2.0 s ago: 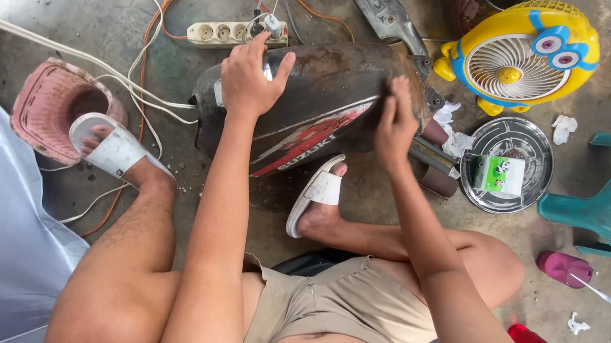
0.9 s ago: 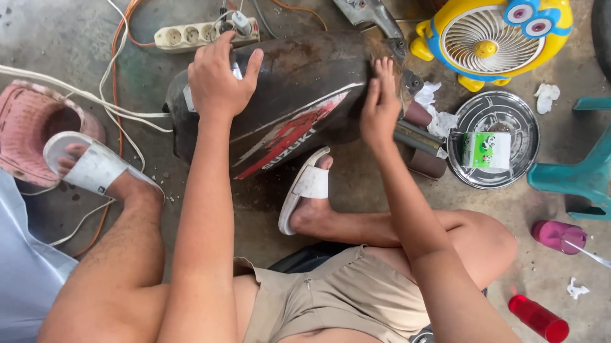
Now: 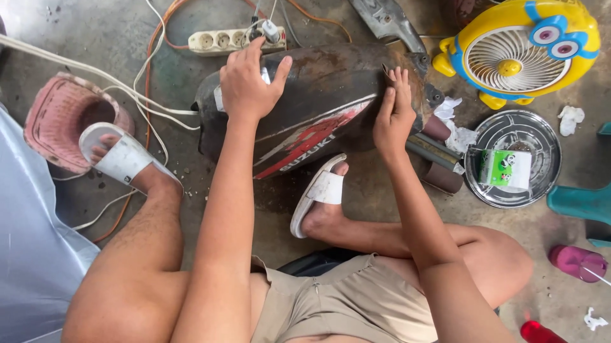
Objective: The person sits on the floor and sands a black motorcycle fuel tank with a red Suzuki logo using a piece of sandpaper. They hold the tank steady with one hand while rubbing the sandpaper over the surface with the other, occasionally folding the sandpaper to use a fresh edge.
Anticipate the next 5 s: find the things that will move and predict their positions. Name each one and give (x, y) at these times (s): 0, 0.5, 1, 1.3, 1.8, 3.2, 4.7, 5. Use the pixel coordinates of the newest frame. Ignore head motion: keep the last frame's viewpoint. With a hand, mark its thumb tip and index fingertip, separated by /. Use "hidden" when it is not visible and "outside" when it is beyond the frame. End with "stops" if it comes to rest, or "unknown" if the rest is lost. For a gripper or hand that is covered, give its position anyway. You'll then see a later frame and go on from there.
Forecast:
brown sandpaper piece: (389, 76) (370, 93) (380, 87) (381, 86) (389, 83) (396, 86) (378, 89) (381, 91)
right hand: (389, 91)/(389, 73) (360, 112)/(362, 89) (375, 101)/(378, 80) (379, 101)/(379, 82) (389, 94)/(386, 79) (391, 97)/(398, 78) (365, 107)/(369, 85) (369, 108)/(377, 85)

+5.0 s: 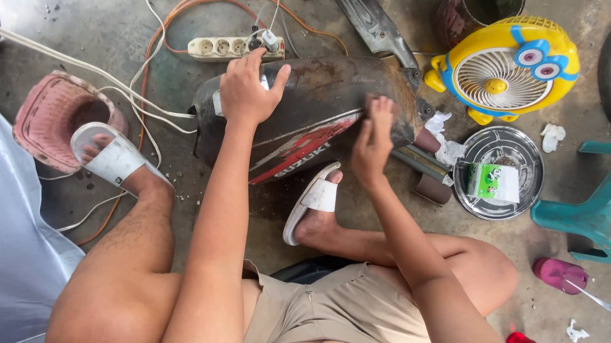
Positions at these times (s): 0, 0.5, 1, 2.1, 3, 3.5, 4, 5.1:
brown sandpaper piece: (378, 104) (370, 100) (391, 89) (380, 93) (389, 90) (392, 100) (371, 104) (354, 104)
right hand: (366, 120)/(374, 98) (363, 116)/(367, 95) (391, 101)/(392, 84) (377, 105)/(377, 84) (389, 102)/(391, 87) (383, 109)/(390, 89) (358, 119)/(365, 97) (347, 114)/(338, 100)

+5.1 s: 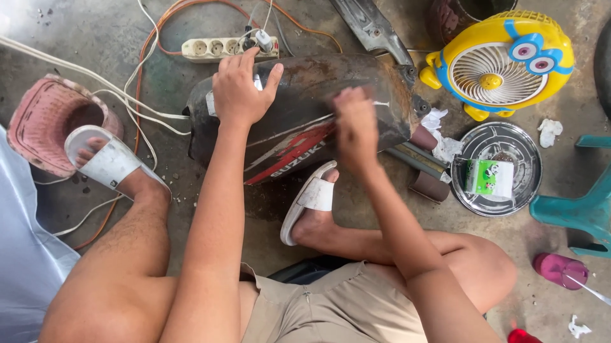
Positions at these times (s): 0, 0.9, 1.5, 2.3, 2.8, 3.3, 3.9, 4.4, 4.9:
brown sandpaper piece: (349, 98) (339, 106) (322, 113) (403, 96) (404, 93) (396, 91) (360, 88) (351, 84) (352, 78)
left hand: (278, 67)/(254, 50) (276, 65)/(255, 49) (276, 63)/(255, 47) (278, 67)/(254, 49) (279, 66)/(255, 51) (274, 65)/(253, 50) (255, 46)/(254, 30) (186, 80)/(188, 64) (196, 77)/(194, 57)
right hand: (343, 109)/(333, 94) (332, 126)/(330, 103) (314, 132)/(312, 114) (405, 104)/(408, 92) (404, 102)/(407, 89) (397, 101)/(402, 86) (353, 100)/(358, 79) (340, 98)/(340, 79) (344, 91)/(348, 74)

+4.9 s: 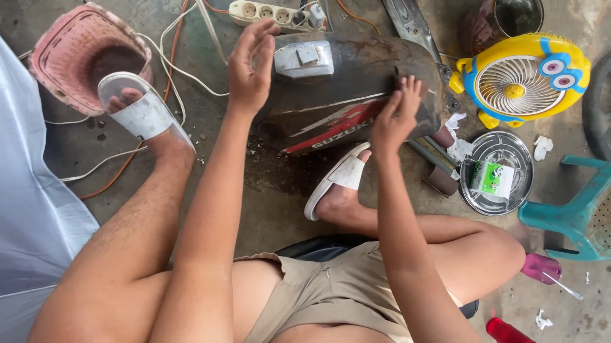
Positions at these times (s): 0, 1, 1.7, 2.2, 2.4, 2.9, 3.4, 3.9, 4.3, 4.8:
brown sandpaper piece: (409, 82) (396, 88) (304, 107) (311, 103) (348, 93) (321, 106) (325, 102) (447, 104) (393, 90) (387, 94)
left hand: (273, 41)/(273, 19) (262, 73)/(262, 60) (232, 69)/(240, 49) (228, 69)/(239, 47) (222, 69)/(236, 44) (224, 70)/(239, 48) (230, 68)/(242, 50) (243, 70)/(251, 52) stops
right hand: (397, 93)/(404, 78) (386, 101)/(389, 84) (296, 129)/(292, 108) (304, 124)/(298, 104) (347, 113)/(336, 96) (321, 124)/(312, 110) (323, 120)/(316, 103) (472, 109)/(454, 104) (383, 107)/(387, 83) (372, 105)/(374, 89)

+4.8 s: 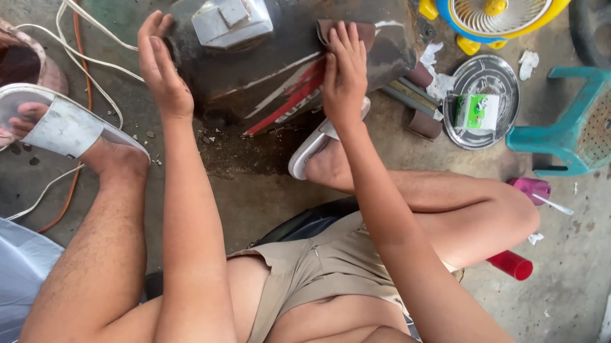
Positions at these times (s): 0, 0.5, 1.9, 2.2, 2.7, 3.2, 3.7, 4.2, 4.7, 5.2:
brown sandpaper piece: (346, 36) (324, 45) (324, 46) (243, 79) (233, 94) (265, 71) (274, 70) (323, 41) (230, 91) (307, 61)
left hand: (154, 45)/(160, 12) (160, 40)/(168, 6) (157, 44)/(166, 11) (147, 50)/(158, 13) (138, 50)/(156, 15) (133, 50)/(162, 11) (135, 46)/(160, 7) (130, 41)/(155, 5) (142, 35)/(164, 4) (136, 33)/outside
right hand: (331, 54)/(329, 33) (304, 62)/(309, 38) (304, 64)/(307, 43) (239, 104)/(231, 86) (237, 118)/(221, 104) (266, 99)/(254, 83) (269, 92)/(267, 88) (295, 63)/(304, 38) (219, 114)/(212, 106) (295, 83)/(289, 75)

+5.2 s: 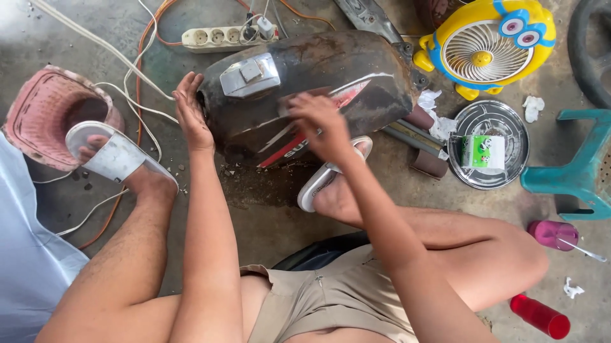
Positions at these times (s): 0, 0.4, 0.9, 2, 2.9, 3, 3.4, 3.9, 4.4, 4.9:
brown sandpaper piece: (304, 103) (322, 118) (393, 100) (361, 75) (403, 42) (396, 51) (390, 60) (402, 62) (397, 64) (439, 94)
left hand: (175, 95)/(193, 70) (212, 93)/(218, 72) (304, 72)/(304, 63) (308, 50)/(309, 37) outside outside (294, 23)/(297, 10) (279, 35)/(284, 20) (276, 41)/(280, 25) (270, 30)/(276, 15)
right hand: (295, 121)/(289, 115) (317, 138)/(312, 131) (379, 111)/(381, 101) (351, 91)/(348, 77) (399, 47)/(397, 45) (395, 58)/(394, 47) (388, 73)/(399, 58) (401, 69)/(400, 59) (409, 67)/(399, 65) (463, 85)/(454, 84)

